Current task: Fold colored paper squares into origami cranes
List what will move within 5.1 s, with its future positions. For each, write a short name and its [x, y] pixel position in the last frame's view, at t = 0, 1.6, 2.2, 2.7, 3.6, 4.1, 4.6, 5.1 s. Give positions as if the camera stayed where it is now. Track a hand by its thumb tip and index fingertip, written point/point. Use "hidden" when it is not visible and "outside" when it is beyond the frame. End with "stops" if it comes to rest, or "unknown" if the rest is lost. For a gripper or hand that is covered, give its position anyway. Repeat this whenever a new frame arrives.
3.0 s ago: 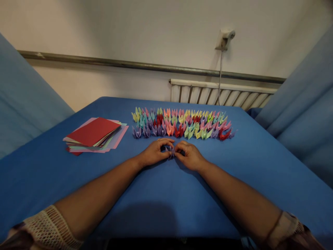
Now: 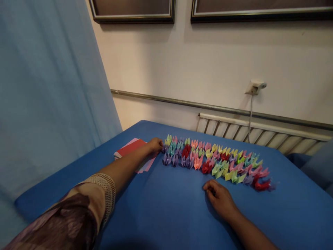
red paper square: [130, 148] [135, 148] [215, 186] [208, 180] [209, 173] [200, 186] [197, 182] [197, 183]
left hand: [166, 146]/[165, 145] [141, 145]/[138, 146] [213, 176]/[207, 176] [206, 173]/[202, 174] [201, 179]/[212, 176] [193, 194]/[199, 192] [194, 188]/[192, 181] [190, 188]/[189, 176]

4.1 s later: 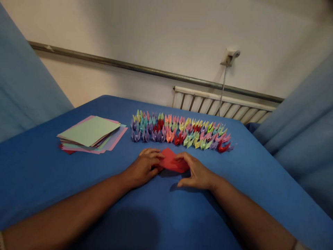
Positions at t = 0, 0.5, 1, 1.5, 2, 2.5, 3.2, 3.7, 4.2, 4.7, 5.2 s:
red paper square: [171, 161] [167, 158] [168, 159] [166, 158] [172, 166] [176, 157] [171, 168] [168, 163] [168, 159] [164, 160] [170, 159]
left hand: [160, 170]/[167, 167] [161, 164]/[160, 158] [158, 165]/[158, 154] [162, 164]/[161, 152] [163, 163]/[156, 172] [160, 156]/[156, 160] [163, 163]/[161, 162] [162, 159]/[157, 163] [165, 167]/[167, 155] [158, 194]/[150, 165] [175, 184]/[170, 158]
right hand: [178, 182]/[175, 159] [178, 165]/[181, 165] [177, 166]/[182, 157] [176, 166]/[178, 168] [176, 163]/[177, 167] [185, 155]/[187, 161] [177, 164]/[180, 170] [182, 158]/[180, 155] [165, 187]/[162, 168] unknown

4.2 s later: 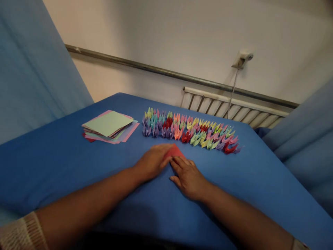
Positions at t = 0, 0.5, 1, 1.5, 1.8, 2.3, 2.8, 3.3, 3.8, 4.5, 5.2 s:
red paper square: [175, 153] [171, 153] [176, 153] [175, 153] [175, 155] [180, 166] [177, 170] [180, 167] [179, 156] [180, 158] [179, 163]
left hand: [171, 160]/[174, 149] [164, 182]/[158, 158] [180, 176]/[177, 153] [174, 162]/[170, 144] [168, 158]/[172, 149] [172, 168]/[169, 173] [163, 160]/[172, 154] [168, 169]/[173, 167] [170, 160]/[167, 158] [173, 166]/[177, 161] [174, 158]/[170, 163]

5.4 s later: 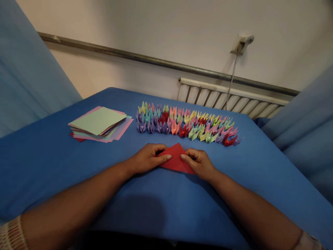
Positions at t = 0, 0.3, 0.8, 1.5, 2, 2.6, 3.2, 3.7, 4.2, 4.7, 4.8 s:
red paper square: [176, 159] [176, 160] [172, 149] [169, 147] [167, 149] [176, 150] [171, 149] [164, 146] [173, 149] [172, 144] [172, 146]
left hand: [172, 156]/[167, 160] [171, 156]/[165, 161] [162, 149]/[157, 151] [181, 182]/[175, 155] [160, 162]/[148, 144] [177, 173]/[173, 147] [176, 175]/[175, 150] [183, 173]/[180, 149] [170, 156]/[168, 136] [170, 142]/[169, 142] [170, 142]/[171, 142]
right hand: [181, 157]/[184, 164] [181, 157]/[184, 163] [180, 158]/[177, 147] [170, 178]/[168, 155] [170, 177]/[168, 156] [186, 173]/[188, 166] [175, 166]/[174, 151] [175, 167]/[174, 151] [177, 161]/[182, 147] [187, 150]/[187, 142] [188, 150]/[187, 142]

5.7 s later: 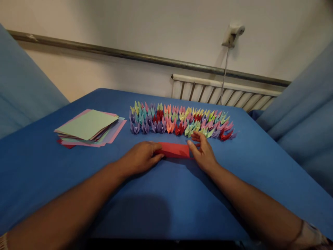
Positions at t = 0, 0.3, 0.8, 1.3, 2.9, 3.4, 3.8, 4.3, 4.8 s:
red paper square: [174, 150] [173, 151] [175, 149] [172, 153] [170, 152] [170, 153] [170, 154] [169, 158] [170, 158]
right hand: [188, 144]/[191, 134] [183, 151]/[184, 138] [181, 150]/[185, 134] [178, 157]/[183, 151] [175, 162]/[176, 146] [174, 165]/[172, 149] [173, 161]/[174, 145] stops

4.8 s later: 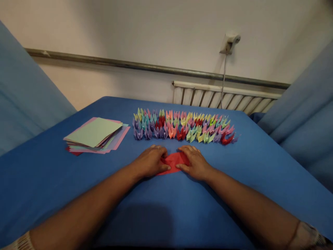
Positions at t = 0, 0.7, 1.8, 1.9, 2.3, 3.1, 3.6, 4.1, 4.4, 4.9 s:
red paper square: [173, 162] [175, 153] [172, 155] [172, 156] [175, 158] [176, 157] [176, 162] [179, 169] [174, 169] [175, 157]
left hand: [168, 167]/[166, 160] [169, 149]/[165, 146] [186, 179]/[178, 154] [182, 178]/[173, 153] [178, 179]/[168, 152] [174, 166]/[168, 147] [171, 166]/[177, 156] [167, 164]/[170, 169] [164, 163]/[171, 162] [163, 164]/[168, 163]
right hand: [177, 166]/[177, 149] [184, 148]/[183, 152] [171, 185]/[168, 160] [170, 184]/[168, 159] [174, 182]/[182, 155] [180, 159]/[187, 148] [183, 165]/[182, 165] [187, 153]/[181, 146] [185, 160]/[178, 157] [191, 168]/[177, 158]

